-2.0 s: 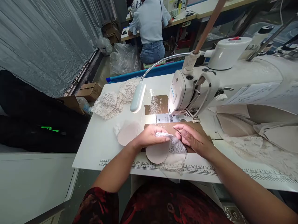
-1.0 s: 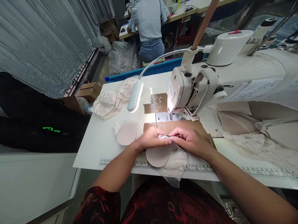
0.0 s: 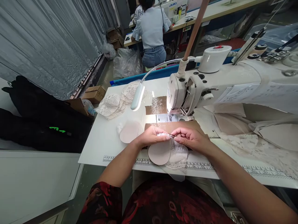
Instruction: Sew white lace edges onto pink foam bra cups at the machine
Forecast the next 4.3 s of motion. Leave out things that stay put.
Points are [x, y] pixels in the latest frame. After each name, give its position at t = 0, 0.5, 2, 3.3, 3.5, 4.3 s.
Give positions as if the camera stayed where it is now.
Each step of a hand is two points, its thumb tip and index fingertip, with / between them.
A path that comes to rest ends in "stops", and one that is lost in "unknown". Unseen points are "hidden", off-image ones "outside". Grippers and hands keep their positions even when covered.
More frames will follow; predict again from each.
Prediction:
pink foam bra cup with white lace: [164, 153] [164, 153] [171, 154] [173, 159] [174, 158] [187, 153]
pink foam bra cup with white lace: [130, 131] [130, 131] [130, 131] [130, 131] [130, 131] [155, 139]
black thread snips: [176, 136] [176, 133] [178, 136] [180, 135] [184, 135] [171, 127]
left hand: [170, 138]/[171, 140] [172, 140]/[172, 141] [169, 140]/[170, 139] [173, 145]/[173, 145] [163, 142]/[161, 139] [158, 125]/[157, 126]
right hand: [175, 138]/[172, 136] [172, 136]/[170, 135] [177, 137]/[173, 136] [175, 135]/[174, 136] [175, 139]/[172, 129] [165, 130]/[161, 127]

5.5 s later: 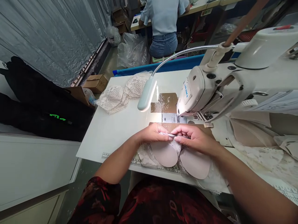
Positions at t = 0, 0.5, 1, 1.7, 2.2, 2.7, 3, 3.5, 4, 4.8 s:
black thread snips: [177, 136] [180, 135] [179, 134] [177, 138] [180, 133] [183, 130] [177, 132] [178, 134] stops
left hand: [174, 140]/[169, 142] [172, 140]/[170, 140] [174, 141]/[167, 142] [170, 145]/[169, 142] [168, 137]/[164, 136] [171, 134]/[169, 135] [171, 133]/[169, 134] [174, 138]/[170, 139] [168, 137]/[166, 136] [174, 140]/[163, 143]
right hand: [174, 138]/[171, 136] [176, 137]/[173, 136] [173, 136]/[171, 137] [170, 138]/[167, 134] [172, 133]/[172, 135] [178, 131]/[172, 128] [176, 135]/[173, 132] [174, 135]/[173, 137] [174, 136]/[170, 131] [174, 137]/[172, 138]

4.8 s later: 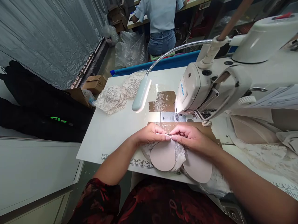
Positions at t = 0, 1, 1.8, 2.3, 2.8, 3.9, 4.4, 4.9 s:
pink foam bra cup with white lace: [198, 167] [198, 167] [198, 167] [198, 164] [162, 171] hidden hidden hidden
pink foam bra cup with white lace: [164, 156] [163, 156] [164, 154] [163, 153] [142, 156] hidden hidden hidden
black thread snips: [177, 134] [177, 134] [180, 129] [216, 147] [185, 142] [270, 154] outside outside
pink foam bra cup with loose white lace: hidden hidden hidden hidden hidden [274, 136] outside outside
left hand: [171, 140]/[161, 143] [171, 140]/[166, 143] [169, 131]/[169, 137] [156, 117]/[163, 126] [142, 146]/[140, 145] [144, 142]/[144, 132] [201, 180]/[202, 160] outside/[223, 198]
right hand: [172, 136]/[171, 137] [171, 136]/[171, 139] [175, 130]/[173, 131] [203, 153]/[203, 145] [170, 145]/[164, 140] [268, 155]/[253, 145] outside outside/[235, 223]

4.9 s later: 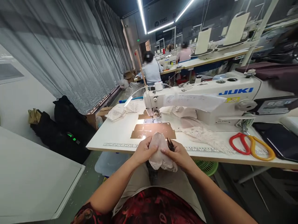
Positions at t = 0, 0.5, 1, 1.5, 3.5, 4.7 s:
black thread snips: [170, 145] [160, 135] [167, 131] [145, 121] [169, 126] [169, 126]
pink foam bra cup with loose white lace: [160, 151] [159, 151] [134, 124] [136, 129] [141, 131] [148, 135]
pink foam bra cup with white lace: hidden [141, 163] [128, 142] [120, 128] stops
left hand: [159, 146]/[160, 141] [143, 140]/[147, 143] [133, 117]/[133, 118] [137, 125]/[141, 125] [135, 139]/[137, 124] [135, 137]/[145, 129]
right hand: [161, 149]/[161, 147] [158, 138]/[159, 139] [168, 135]/[164, 135] [145, 124]/[144, 126] [142, 139]/[142, 141] [144, 135]/[144, 137]

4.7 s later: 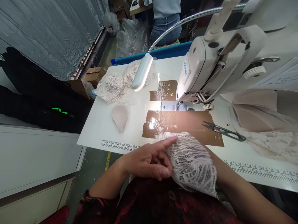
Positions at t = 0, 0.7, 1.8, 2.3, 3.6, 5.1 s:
pink foam bra cup with loose white lace: [192, 162] [189, 186] [179, 154] [176, 153] [176, 147] [181, 136]
left hand: [170, 180]/[175, 137] [169, 159]/[182, 143] [172, 141]/[162, 149] [170, 146]/[170, 148] [143, 127]/[168, 130] [170, 143]/[174, 136]
right hand: [179, 156]/[173, 150] [204, 197]/[205, 207] [192, 155]/[184, 159] [179, 146]/[181, 153] [197, 131]/[196, 136] [201, 126]/[203, 128]

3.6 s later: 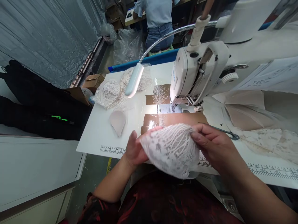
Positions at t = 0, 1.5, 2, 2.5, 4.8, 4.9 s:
pink foam bra cup with loose white lace: [171, 149] [175, 138] [176, 136] hidden [161, 124] [162, 125]
left hand: [139, 131]/[164, 132] [165, 145]/[169, 138] [160, 142]/[166, 141] [149, 163]/[152, 154] [174, 122]/[174, 127] [171, 120]/[174, 120]
right hand: [190, 132]/[190, 137] [194, 127]/[197, 129] [192, 125]/[193, 125] unknown

